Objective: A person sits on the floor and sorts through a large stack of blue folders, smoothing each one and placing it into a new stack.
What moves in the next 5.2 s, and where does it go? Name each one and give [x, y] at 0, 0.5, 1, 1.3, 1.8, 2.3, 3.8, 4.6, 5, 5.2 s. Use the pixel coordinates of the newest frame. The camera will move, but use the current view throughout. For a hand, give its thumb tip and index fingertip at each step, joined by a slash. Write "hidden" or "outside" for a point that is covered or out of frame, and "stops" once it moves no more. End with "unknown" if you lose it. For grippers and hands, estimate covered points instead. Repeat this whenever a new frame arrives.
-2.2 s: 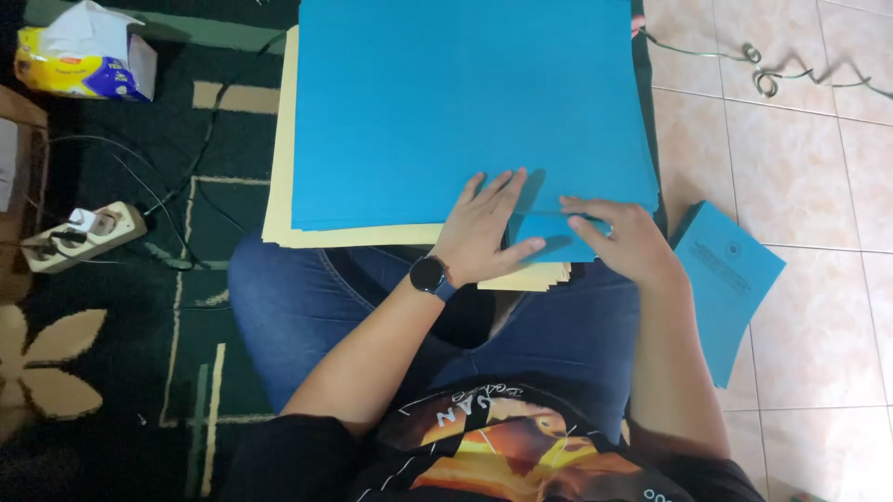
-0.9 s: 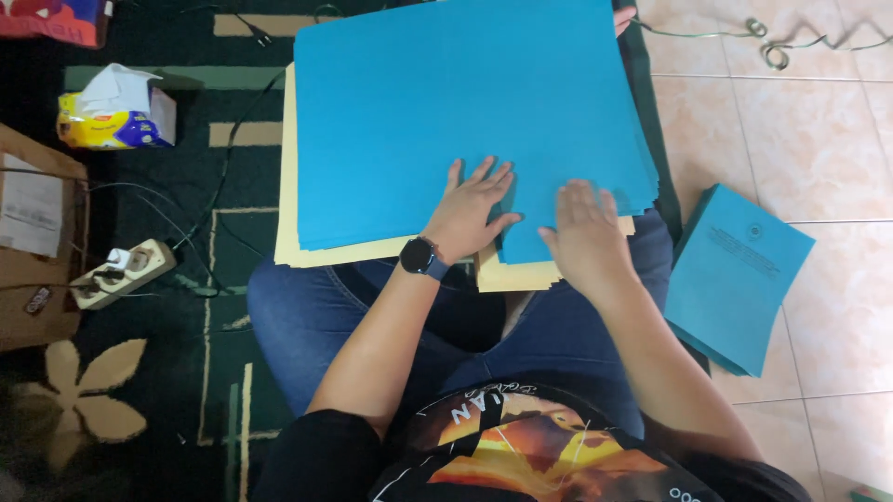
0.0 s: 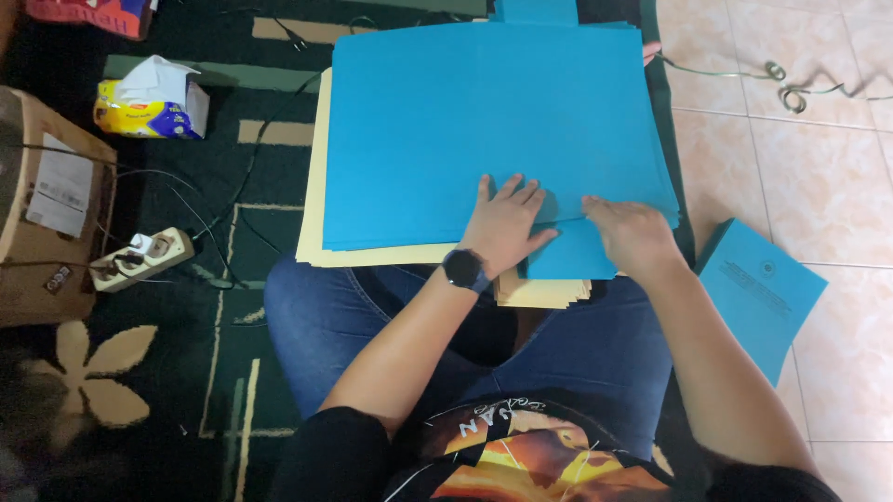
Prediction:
blue paper folder: [491, 135] [486, 113] [463, 121] [451, 121] [458, 126] [463, 129] [557, 159] [523, 151] [515, 151] [502, 149]
left hand: [556, 231]/[543, 194] [486, 214]/[516, 186] [570, 225]/[558, 175] [556, 228]/[560, 193] [555, 224]/[560, 192] [558, 218]/[568, 193] [454, 137]/[460, 135] [503, 154]/[481, 111] [477, 142]/[468, 107] [454, 136]/[432, 103]
right hand: [602, 217]/[585, 202] [677, 218]/[677, 207] [591, 229]/[572, 193] [566, 211]/[569, 182] [573, 87]/[595, 61] [566, 126]/[586, 99] [652, 168]/[676, 136] [569, 159]/[585, 126] [494, 121]/[497, 82] [543, 107]/[570, 73]

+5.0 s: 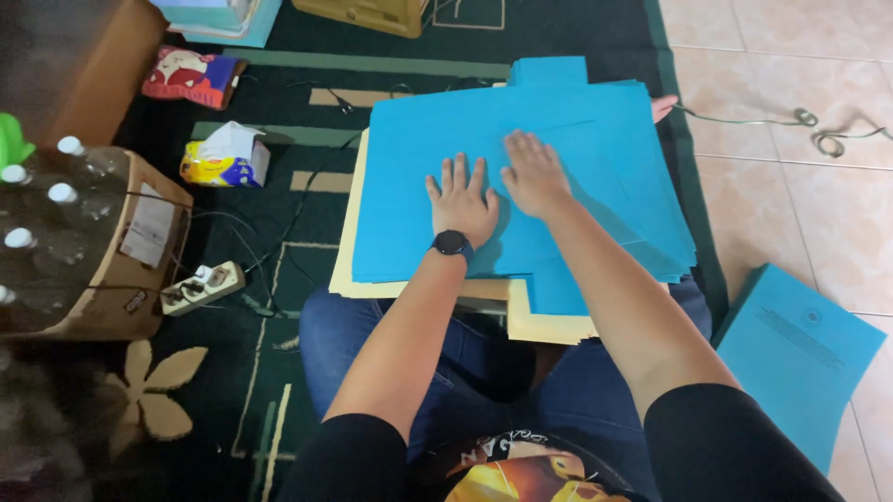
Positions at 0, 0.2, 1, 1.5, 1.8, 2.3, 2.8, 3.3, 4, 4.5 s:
blue paper folder: [527, 198] [515, 197] [529, 200] [515, 209] [526, 212] [539, 198] [555, 195] [843, 227] [773, 335] [768, 333]
left hand: [490, 190]/[482, 160] [469, 185]/[451, 158] [509, 214]/[492, 177] [473, 188]/[457, 161] [535, 187]/[541, 161] [511, 282]/[483, 224] [441, 255]/[466, 230] [729, 242]/[730, 224] [696, 341]/[687, 325] [699, 351]/[677, 327]
right hand: [508, 172]/[510, 139] [553, 159]/[578, 130] [554, 164]/[570, 131] [554, 168]/[567, 142] [565, 172]/[580, 145] [592, 167]/[613, 140] [700, 194]/[679, 183] outside [813, 403]/[839, 392] [805, 396]/[829, 387]

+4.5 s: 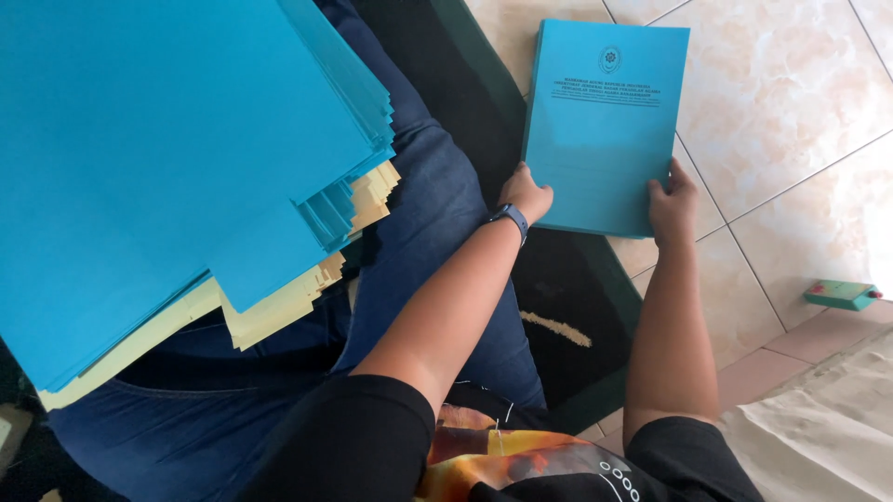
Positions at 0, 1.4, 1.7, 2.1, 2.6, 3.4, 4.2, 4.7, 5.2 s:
blue paper folder: [604, 128] [468, 261] stops
blue paper folder: [160, 146] [140, 185] [130, 187] [137, 174] [185, 153] [172, 152] [168, 157] [130, 166] [88, 175]
left hand: [544, 189]/[520, 168] [252, 330]/[200, 256] [254, 326]/[182, 252] [195, 329]/[178, 266] [211, 252]/[215, 208] [211, 244]/[207, 201] [269, 249]/[268, 211] [179, 296]/[165, 267] [263, 293]/[219, 241]
right hand: [652, 182]/[673, 159] [282, 293]/[226, 247] [275, 303]/[218, 248] [278, 254]/[279, 231] [287, 251]/[294, 210] [273, 285]/[280, 222] [364, 239]/[356, 212] [339, 188]/[310, 162] [278, 247]/[270, 203]

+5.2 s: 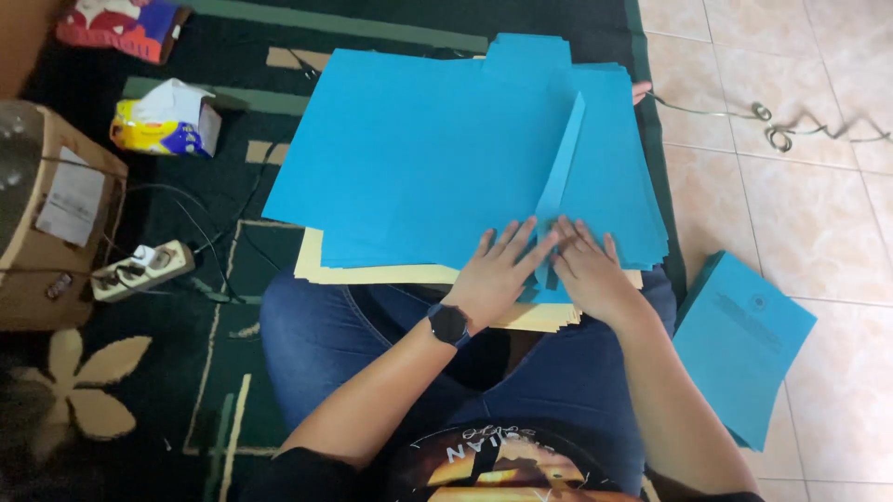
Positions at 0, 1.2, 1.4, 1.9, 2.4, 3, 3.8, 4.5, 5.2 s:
blue paper folder: [433, 151] [442, 171] [517, 175] [547, 166] [517, 180] [502, 181] [510, 186] [517, 186] [588, 118]
left hand: [514, 284]/[552, 232] [512, 283]/[541, 279] [505, 294]/[539, 291] [399, 150]/[401, 141] [431, 163]/[425, 123] [462, 155]/[441, 120] [477, 239]/[462, 199] [472, 269]/[471, 217] [459, 231]/[473, 206]
right hand: [555, 260]/[555, 230] [631, 154]/[640, 130] [673, 188]/[685, 157] [664, 173]/[662, 176] [605, 189]/[619, 167] [516, 139]/[517, 104] [555, 215]/[584, 181] [632, 188]/[622, 177] [636, 229]/[632, 218]

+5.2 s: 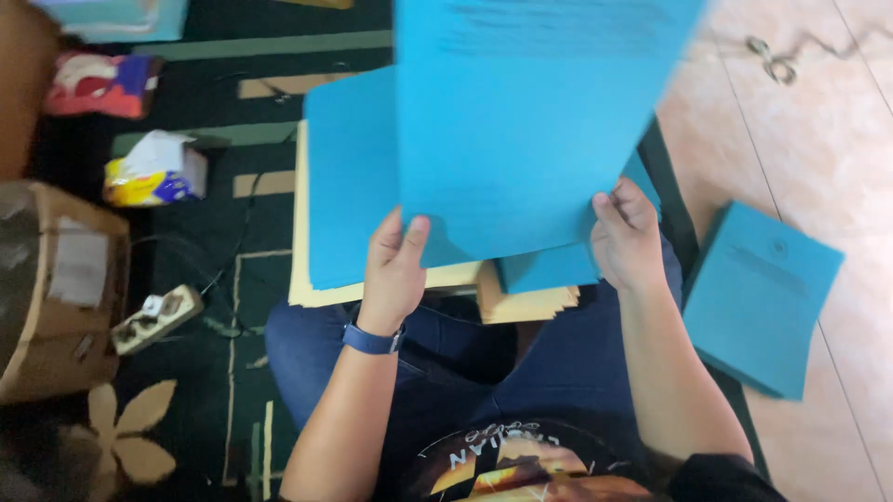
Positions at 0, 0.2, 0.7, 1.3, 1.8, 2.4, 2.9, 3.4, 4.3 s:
blue paper folder: [530, 91] [572, 130] [828, 303] [743, 283] [742, 283] [744, 279] [756, 299] stops
blue paper folder: [356, 174] [356, 174] [356, 174] [356, 174] [356, 174] [356, 174] [356, 174] [445, 166] [462, 172]
left hand: [417, 224]/[428, 197] [484, 229]/[483, 196] [741, 305]/[738, 281] [666, 318]/[654, 301] [675, 319]/[652, 301] [683, 323]/[656, 294] [540, 231]/[546, 208] [511, 295]/[504, 241] [515, 295]/[507, 237]
right hand: [598, 195]/[592, 185] [663, 217]/[654, 200] outside [791, 358]/[806, 346] [786, 353]/[803, 351] [780, 344]/[810, 342] [637, 267]/[630, 249] [527, 292]/[526, 235] [527, 290]/[533, 241]

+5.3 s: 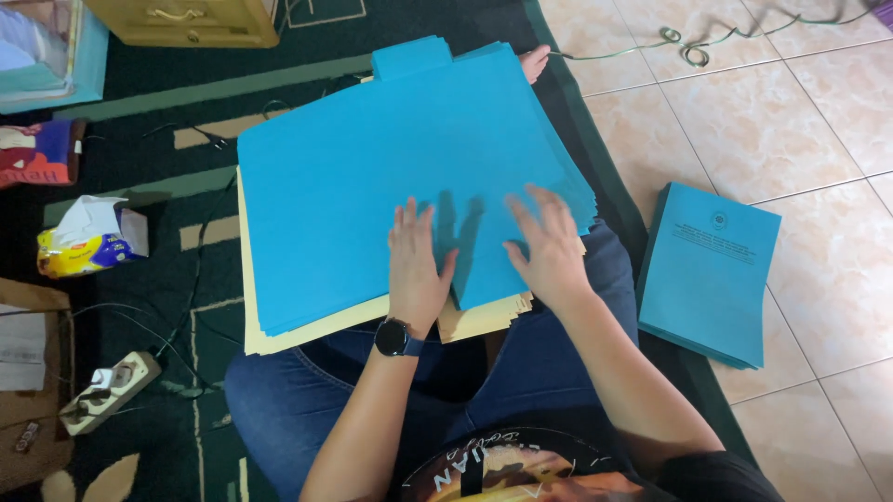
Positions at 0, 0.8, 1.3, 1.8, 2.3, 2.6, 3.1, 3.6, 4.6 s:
blue paper folder: [412, 188] [407, 173] [393, 178] [388, 212] [349, 198] [344, 191] [353, 185] [355, 181] [490, 216]
left hand: [452, 246]/[433, 208] [460, 253]/[455, 222] [441, 257]/[455, 221] [417, 295]/[444, 264] [466, 255]/[441, 209] [480, 257]/[466, 213] [470, 259]/[456, 214] [477, 259]/[462, 212] [349, 246]/[344, 218]
right hand: [509, 244]/[509, 200] [483, 264]/[481, 230] [549, 266]/[534, 258] [560, 221]/[550, 199] [479, 247]/[470, 220] [484, 247]/[472, 215] [454, 111]/[458, 77] [469, 190]/[466, 153] [611, 185]/[623, 152]

